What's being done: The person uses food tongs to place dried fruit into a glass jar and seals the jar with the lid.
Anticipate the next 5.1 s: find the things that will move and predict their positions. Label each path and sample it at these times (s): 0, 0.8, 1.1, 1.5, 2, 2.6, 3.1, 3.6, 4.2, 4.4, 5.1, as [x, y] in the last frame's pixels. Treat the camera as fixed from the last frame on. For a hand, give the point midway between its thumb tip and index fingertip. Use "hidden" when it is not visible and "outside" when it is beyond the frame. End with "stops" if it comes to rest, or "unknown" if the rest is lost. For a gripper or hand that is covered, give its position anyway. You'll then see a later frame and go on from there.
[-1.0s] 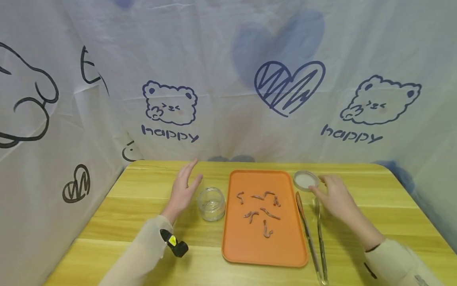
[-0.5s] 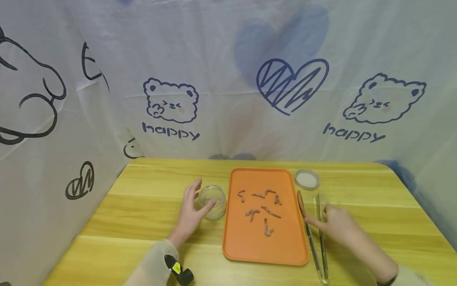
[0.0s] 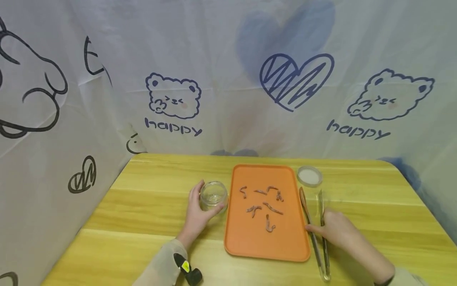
metal food tongs: [317, 234] [329, 223] [333, 210] [322, 214] [321, 218] [321, 220] [322, 213] [306, 199] [270, 189] [262, 190] [257, 192]
long wavy dried fruit strip: [273, 209] [273, 209] [273, 209] [273, 209] [273, 209] [272, 206] [271, 194] [257, 183] [222, 179] [214, 180] [212, 189]
right hand: [307, 222] [321, 217] [324, 204] [311, 208] [306, 214] [304, 214] [304, 207] [294, 196] [261, 187] [253, 189] [248, 192]

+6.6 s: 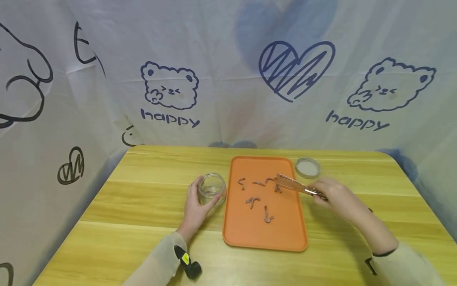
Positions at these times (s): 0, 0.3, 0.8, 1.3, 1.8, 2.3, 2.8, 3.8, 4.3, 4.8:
metal food tongs: [318, 194] [321, 200] [320, 199] [319, 192] [298, 178] [264, 177] [254, 184] [265, 178] [285, 180] [308, 188]
short folded dried fruit strip: [278, 188] [278, 188] [275, 187] [273, 179] [251, 164] [219, 167] [210, 178] [216, 189] stops
right hand: [304, 190] [306, 196] [306, 195] [305, 188] [286, 175] [254, 174] [243, 183] [254, 176] [272, 177] [295, 184]

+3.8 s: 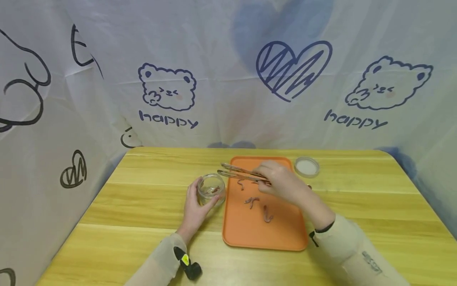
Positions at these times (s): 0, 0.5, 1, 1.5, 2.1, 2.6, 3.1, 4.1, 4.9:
metal food tongs: [264, 178] [283, 180] [307, 187] [308, 188] [305, 186] [290, 181] [284, 180] [294, 186] [286, 183]
bent dried fruit strip: [269, 180] [269, 180] [269, 180] [269, 178] [265, 175] [258, 179] [258, 179] [258, 179] [245, 172]
right hand: [253, 176] [271, 177] [294, 184] [295, 186] [292, 183] [278, 177] [272, 177] [282, 183] [274, 180]

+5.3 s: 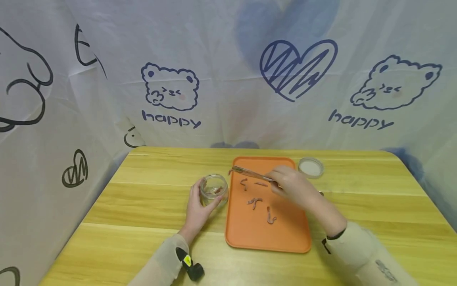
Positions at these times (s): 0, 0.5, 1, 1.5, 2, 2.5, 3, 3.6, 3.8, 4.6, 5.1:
metal food tongs: [275, 182] [257, 185] [254, 186] [255, 187] [285, 188] [300, 195] [298, 192] [277, 187] [267, 186] [255, 189] [255, 188]
bent dried fruit strip: [231, 170] [214, 177] [213, 181] hidden hidden hidden hidden hidden hidden hidden hidden
short straight dried fruit strip: [261, 184] [261, 184] [261, 184] [261, 184] [261, 184] [260, 185] [259, 180] [233, 173] [223, 175] [211, 181] hidden
right hand: [265, 179] [248, 184] [243, 185] [245, 184] [274, 184] [287, 190] [286, 188] [267, 182] [257, 183] [244, 187] [243, 186]

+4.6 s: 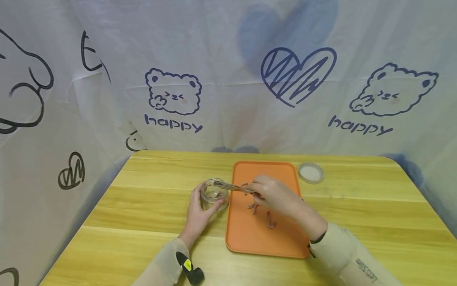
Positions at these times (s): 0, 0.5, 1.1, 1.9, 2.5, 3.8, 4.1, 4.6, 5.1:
metal food tongs: [256, 192] [256, 191] [273, 187] [282, 198] [285, 192] [258, 193] [260, 193] [271, 187] [296, 189]
curled dried fruit strip: [244, 188] [244, 188] [244, 188] [244, 186] [241, 176] [210, 183] hidden hidden hidden
right hand: [245, 191] [244, 189] [262, 184] [270, 196] [274, 189] [247, 191] [249, 190] [260, 184] [284, 185]

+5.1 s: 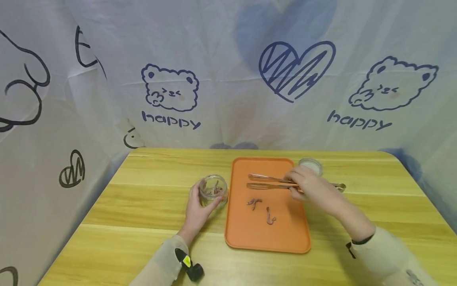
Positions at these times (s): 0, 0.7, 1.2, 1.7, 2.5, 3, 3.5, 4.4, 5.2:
metal food tongs: [295, 185] [303, 195] [301, 197] [303, 193] [273, 174] [260, 180] [262, 183] [292, 186] [294, 196]
long arched dried fruit strip: [255, 203] [255, 203] [254, 202] [255, 197] [223, 173] [216, 181] [217, 183] hidden hidden
right hand: [283, 182] [290, 193] [288, 194] [289, 192] [263, 173] [250, 179] [252, 182] [279, 184] [283, 194]

